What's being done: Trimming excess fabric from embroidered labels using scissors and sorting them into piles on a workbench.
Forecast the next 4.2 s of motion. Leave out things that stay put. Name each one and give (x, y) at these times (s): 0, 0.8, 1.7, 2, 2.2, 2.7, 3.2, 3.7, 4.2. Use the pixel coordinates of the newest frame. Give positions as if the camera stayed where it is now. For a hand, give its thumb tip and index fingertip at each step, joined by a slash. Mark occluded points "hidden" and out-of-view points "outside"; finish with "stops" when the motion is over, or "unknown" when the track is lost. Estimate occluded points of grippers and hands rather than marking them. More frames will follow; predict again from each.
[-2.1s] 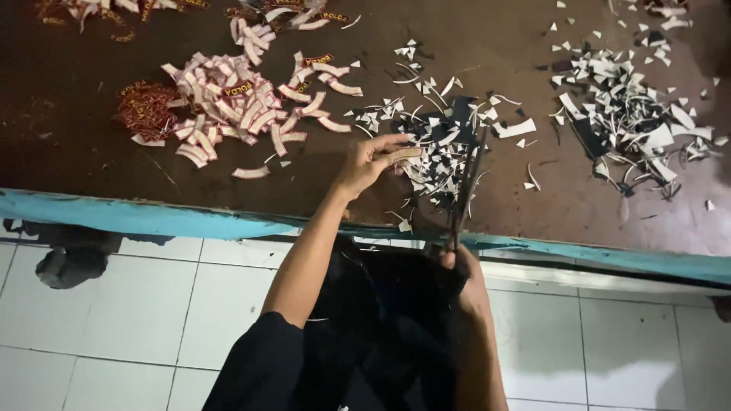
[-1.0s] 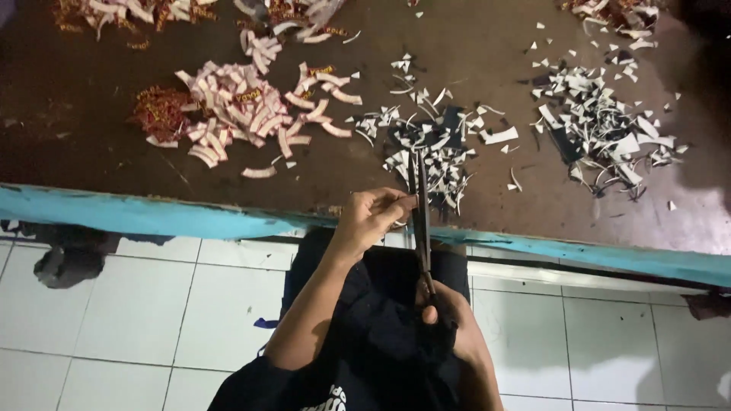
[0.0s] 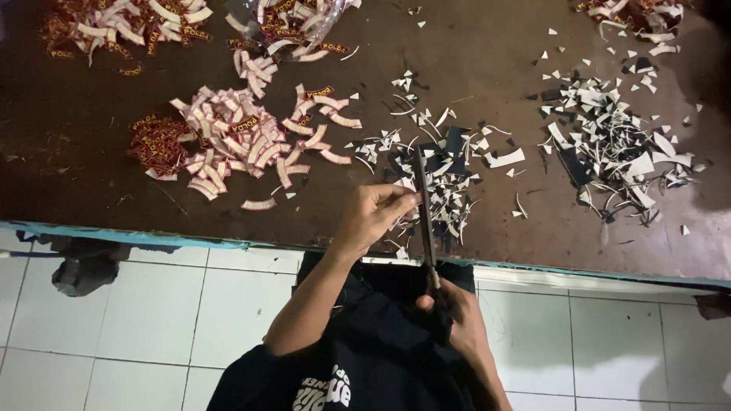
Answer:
large black scissors: (431, 245) (419, 273) (428, 269) (436, 262) (443, 274) (432, 280) stops
curved embroidered label: (412, 201) (393, 206) (399, 213) (400, 209) (410, 210) (417, 217) stops
left hand: (413, 203)/(418, 199) (402, 222)/(390, 201) (404, 229)/(381, 209) (410, 221)/(402, 206) (406, 219)/(405, 201) (410, 228)/(401, 199) (411, 228)/(397, 200) (406, 230)/(395, 201) (409, 233)/(400, 206)
right hand: (420, 294)/(434, 308) (421, 335)/(429, 333) (425, 332)/(436, 336) (424, 318)/(433, 330) (447, 337)/(440, 331) (441, 345)/(440, 341) (440, 346)/(442, 344) (434, 345)/(439, 344) (429, 345)/(435, 340)

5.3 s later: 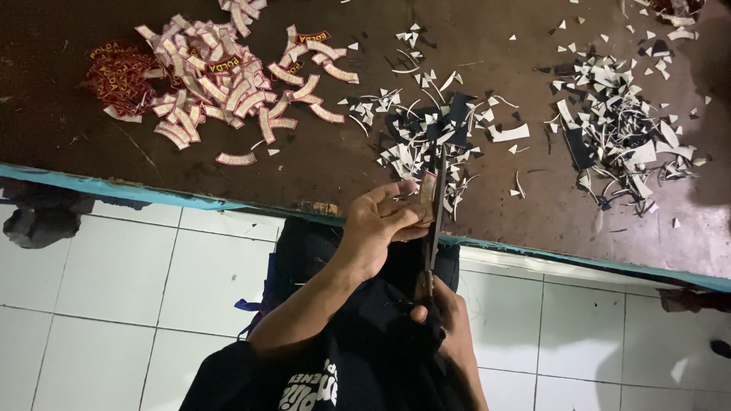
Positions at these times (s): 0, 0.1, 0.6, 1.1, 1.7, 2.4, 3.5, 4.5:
large black scissors: (432, 245) (432, 247) (436, 251) (434, 247) (433, 242) (430, 222) (451, 219) (472, 176)
left hand: (418, 212)/(415, 188) (418, 212)/(417, 190) (428, 207)/(432, 199) (426, 204)/(431, 198) (425, 203)/(434, 196) (426, 192)/(434, 189) (307, 135)/(307, 127) (463, 158)/(459, 120)
right hand: (415, 307)/(423, 311) (415, 307)/(424, 310) (433, 321)/(433, 313) (426, 308)/(434, 312) (415, 294)/(430, 302) (423, 285)/(430, 287) (442, 267)/(448, 256) (484, 231)/(498, 210)

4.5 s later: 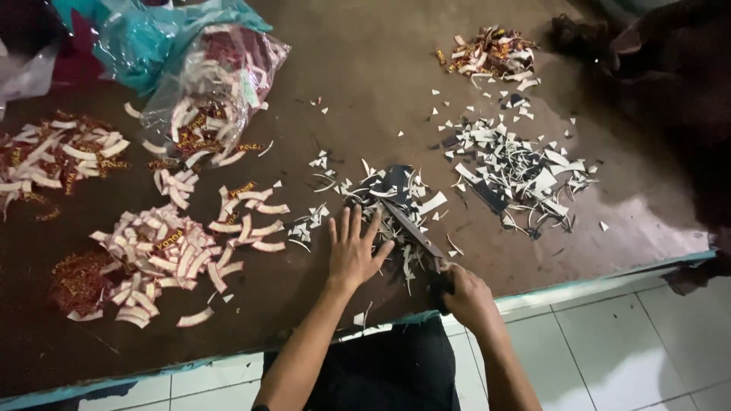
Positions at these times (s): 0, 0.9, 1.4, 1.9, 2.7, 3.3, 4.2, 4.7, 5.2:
large black scissors: (425, 244) (412, 232) stops
bunch of red and yellow POLDA labels: (491, 55) (491, 55) (491, 55) (479, 30) (377, 96) (382, 105) (366, 139) (359, 139) (356, 133)
red POLDA label: hidden hidden hidden hidden (454, 24) (454, 24) (454, 24) (353, 41) hidden
left hand: (393, 242)/(379, 212) (393, 187)/(385, 179) (393, 159)/(390, 157) (389, 165)/(388, 164) (389, 166)/(387, 162) (391, 164)/(393, 160) (390, 166)/(384, 167) (391, 173)/(386, 176) (375, 153)/(366, 142)
right hand: (443, 297)/(448, 272) (431, 243)/(440, 239) (462, 59)/(485, 47) (472, 26)/(496, 19) (362, 85)/(367, 76) (478, 25)/(502, 20) (339, 127)/(319, 110) (331, 43)/(336, 41) (361, 128)/(360, 117)

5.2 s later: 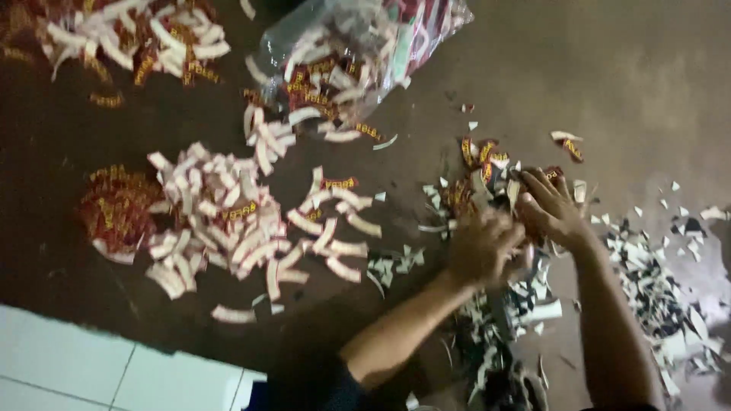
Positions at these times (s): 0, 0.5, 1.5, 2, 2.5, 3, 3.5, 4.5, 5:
large black scissors: (506, 337) (506, 337) (506, 337) (498, 352) (495, 362) (491, 387) outside outside outside
bunch of red and yellow POLDA labels: (508, 200) (482, 252) (470, 255) (470, 255) (459, 260) (425, 293) stops
curved embroidered label: hidden hidden hidden hidden hidden hidden (377, 334) outside outside
small bunch of pale curved labels: (331, 223) (331, 223) (296, 205) (284, 239) stops
left hand: (531, 255)/(522, 226) (463, 266)/(462, 228) (380, 229)/(352, 180) (376, 322)/(377, 295) (489, 309)/(488, 279) (366, 315)/(373, 294) (367, 337)/(376, 328) outside outside
right hand: (524, 203)/(520, 176) (480, 241)/(503, 210) outside/(523, 408) (490, 404)/(509, 388) outside outside outside outside outside

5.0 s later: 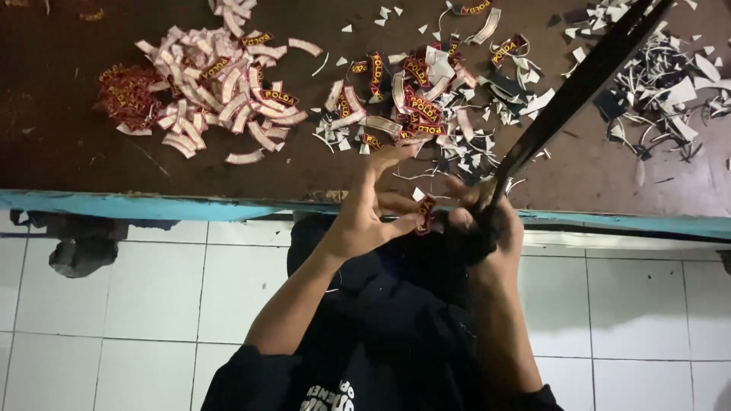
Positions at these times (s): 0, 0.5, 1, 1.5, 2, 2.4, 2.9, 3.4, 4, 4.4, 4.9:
large black scissors: (543, 128) (583, 172) (456, 251) (499, 225) (489, 141) (543, 99) (512, 104) (538, 131) (535, 155) (420, 242) (409, 239)
curved embroidered label: (425, 215) (355, 191) hidden hidden hidden hidden hidden hidden hidden hidden hidden
curved embroidered label: (376, 74) (376, 74) (376, 74) (370, 60) (389, 105) (393, 148) (428, 195) (410, 213) (405, 210) (387, 185) (389, 188)
left hand: (425, 221)/(405, 147) (357, 186)/(365, 176) (292, 88)/(284, 70) (357, 58)/(346, 41) (382, 110)/(379, 95) (391, 144)/(391, 131) (405, 223)/(412, 215) (413, 221)/(417, 198) (401, 213)/(405, 206) (381, 187)/(389, 183) (386, 190)/(394, 187)
right hand: (452, 211)/(464, 202) (562, 200)/(546, 193) (452, 281)/(455, 287) (490, 260)/(491, 279) (456, 218)/(461, 215) (425, 174)/(451, 173) (432, 203)/(440, 209) (421, 213)/(449, 214) (446, 263)/(450, 241) (425, 305)/(419, 299) (410, 304)/(417, 307)

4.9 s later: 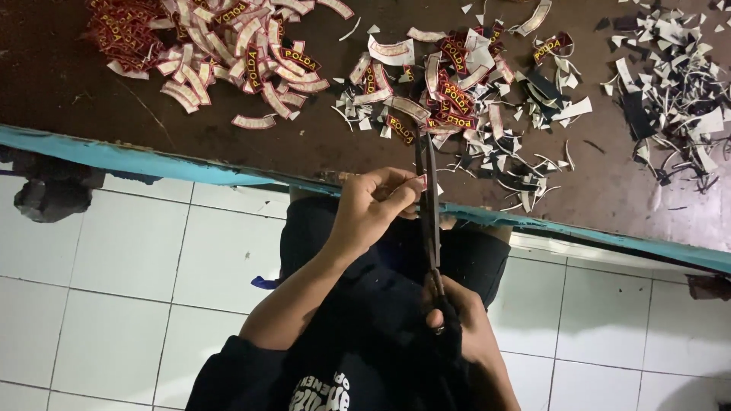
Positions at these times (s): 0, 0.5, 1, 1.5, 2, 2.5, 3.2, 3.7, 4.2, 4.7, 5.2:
large black scissors: (434, 242) (433, 245) (436, 238) (437, 232) (437, 227) (432, 217) stops
curved embroidered label: (420, 185) (417, 188) (422, 183) (419, 181) (411, 147) (405, 163) (401, 161) (402, 161) (400, 158) (398, 155) (409, 160)
left hand: (419, 187)/(426, 185) (418, 187)/(422, 187) (422, 183)/(431, 180) (426, 175)/(431, 171) (415, 156)/(403, 142) (411, 173)/(397, 151) (414, 169)/(392, 149) (408, 169)/(384, 151) (411, 167)/(388, 147) (415, 160)/(414, 149) (419, 157)/(420, 145)
right hand: (432, 313)/(430, 311) (428, 313)/(434, 313) (426, 296)/(438, 306) (424, 273)/(436, 294) (438, 272)/(434, 276) (423, 262)/(425, 275) (419, 260)/(422, 274) (418, 261)/(418, 271) (416, 257)/(420, 272) (415, 258)/(416, 270) (424, 259)/(414, 265)

